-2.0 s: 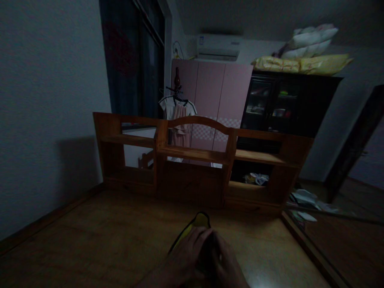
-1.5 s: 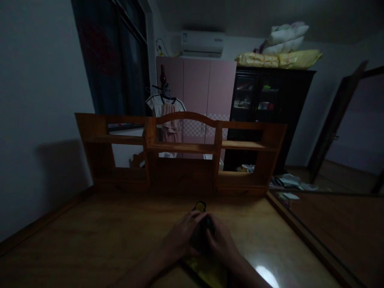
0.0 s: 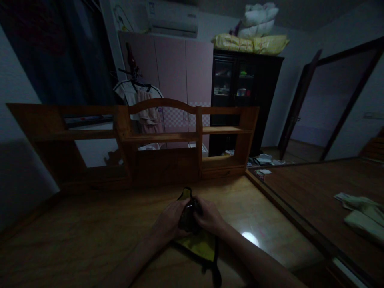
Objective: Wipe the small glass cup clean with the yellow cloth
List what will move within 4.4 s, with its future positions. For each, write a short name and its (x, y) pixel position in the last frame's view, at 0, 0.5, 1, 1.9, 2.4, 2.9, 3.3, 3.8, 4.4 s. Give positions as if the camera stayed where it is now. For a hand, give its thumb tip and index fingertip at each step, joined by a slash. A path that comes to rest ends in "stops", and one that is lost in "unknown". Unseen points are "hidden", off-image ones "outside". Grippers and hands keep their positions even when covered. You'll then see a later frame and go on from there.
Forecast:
small glass cup: (189, 218) (186, 218) (186, 217) (187, 213) (181, 205) stops
yellow cloth with dark trim: (199, 242) (199, 239) (198, 237) (193, 240) (190, 238) (191, 238) (190, 240) (191, 243) (191, 247)
left hand: (188, 229)/(190, 200) (186, 231)/(190, 200) (190, 230)/(189, 201) (193, 228)/(186, 200) (188, 216)/(178, 193) (188, 217)/(181, 192) (188, 218)/(181, 192) (192, 222)/(180, 195) (189, 217)/(177, 192)
right hand: (195, 213)/(190, 200) (194, 211)/(190, 204) (195, 206)/(190, 204) (196, 206)/(192, 206) (198, 196)/(193, 202) (197, 196)/(195, 201) (194, 202)/(188, 201) unknown

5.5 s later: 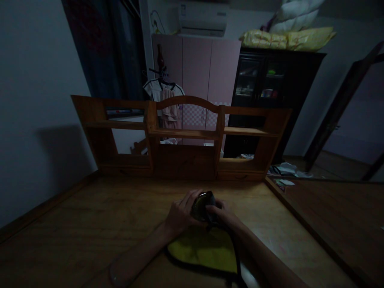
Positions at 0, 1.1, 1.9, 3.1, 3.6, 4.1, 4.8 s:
small glass cup: (200, 207) (202, 214) (204, 215) (201, 204) (199, 204) (199, 207) (204, 212)
yellow cloth with dark trim: hidden (205, 247) (206, 248) (206, 238) (208, 237) (206, 242) (207, 246)
left hand: (208, 225)/(202, 192) (207, 235)/(207, 199) (207, 231)/(207, 201) (206, 218)/(202, 191) (200, 212)/(200, 191) (203, 217)/(203, 192) (202, 218)/(211, 202)

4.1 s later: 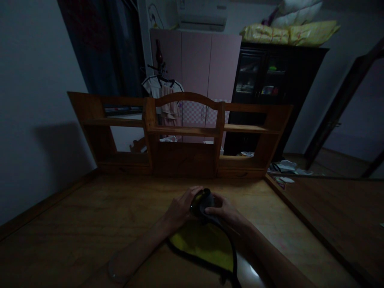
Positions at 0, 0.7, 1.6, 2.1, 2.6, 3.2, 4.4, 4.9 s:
small glass cup: (199, 204) (203, 209) (202, 206) (206, 205) (205, 210) (203, 213) (203, 215) (202, 207)
yellow cloth with dark trim: (206, 239) (207, 243) (206, 241) (208, 236) (210, 240) (205, 245) (204, 247) (204, 241)
left hand: (203, 214)/(202, 189) (201, 215)/(211, 199) (196, 205)/(205, 193) (200, 212)/(214, 208) (210, 225)/(209, 197) (210, 231)/(210, 202) (207, 229)/(211, 210) (207, 220)/(205, 192)
right hand: (207, 211)/(205, 197) (208, 210)/(205, 197) (206, 206)/(202, 200) (211, 206)/(208, 193) (212, 205)/(207, 200) (206, 212)/(201, 197) (207, 211)/(200, 202) (207, 205)/(208, 191)

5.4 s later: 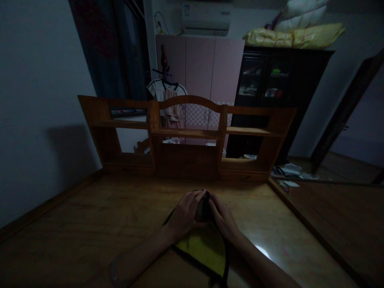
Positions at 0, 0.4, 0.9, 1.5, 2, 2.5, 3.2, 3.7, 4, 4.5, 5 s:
yellow cloth with dark trim: (205, 242) (203, 241) (205, 239) stops
left hand: (207, 222)/(205, 192) (209, 223)/(211, 196) (205, 220)/(210, 197) (204, 215)/(201, 190) (207, 214)/(199, 186) (209, 220)/(205, 190) (211, 221)/(207, 192) (212, 223)/(207, 193) (212, 224)/(207, 193) (208, 218)/(203, 191) (202, 212)/(213, 200)

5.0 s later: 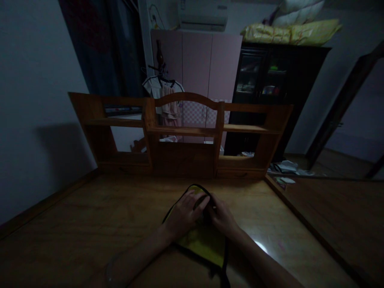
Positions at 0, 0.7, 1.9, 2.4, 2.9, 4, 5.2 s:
small glass cup: (200, 206) (201, 208) (200, 217) (200, 215) (200, 216) (200, 213) (200, 211)
yellow cloth with dark trim: (203, 234) (202, 234) (201, 247) (199, 246) (199, 248) (199, 247) (202, 248)
left hand: (199, 211)/(210, 198) (198, 210)/(210, 204) (205, 220)/(206, 198) (204, 224)/(205, 196) (203, 220)/(205, 197) (207, 229)/(207, 199) (199, 209)/(209, 201)
right hand: (207, 205)/(202, 195) (205, 213)/(201, 197) (204, 216)/(201, 204) (204, 216)/(201, 201) (204, 214)/(201, 199) (205, 208)/(201, 197) (207, 206)/(203, 202)

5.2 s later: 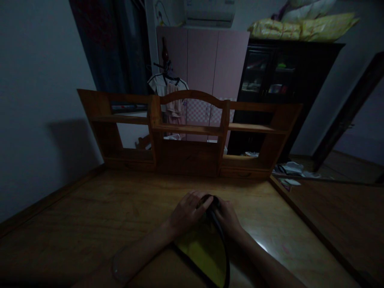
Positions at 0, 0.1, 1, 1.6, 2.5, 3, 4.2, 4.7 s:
small glass cup: (204, 210) (204, 208) (205, 207) (202, 200) (205, 212) (204, 206) (198, 203) (199, 203)
yellow cloth with dark trim: (205, 246) (205, 245) (205, 243) (204, 238) (204, 246) hidden (204, 223) (203, 224)
left hand: (202, 207)/(213, 199) (201, 207)/(212, 197) (206, 215)/(212, 196) (207, 211)/(201, 186) (209, 221)/(213, 200) (209, 217)/(207, 190) (208, 213)/(203, 187) (207, 211)/(203, 187)
right hand: (210, 205)/(206, 200) (210, 205)/(206, 198) (211, 202)/(206, 197) (213, 197)/(209, 196) (208, 206)/(204, 203) unknown

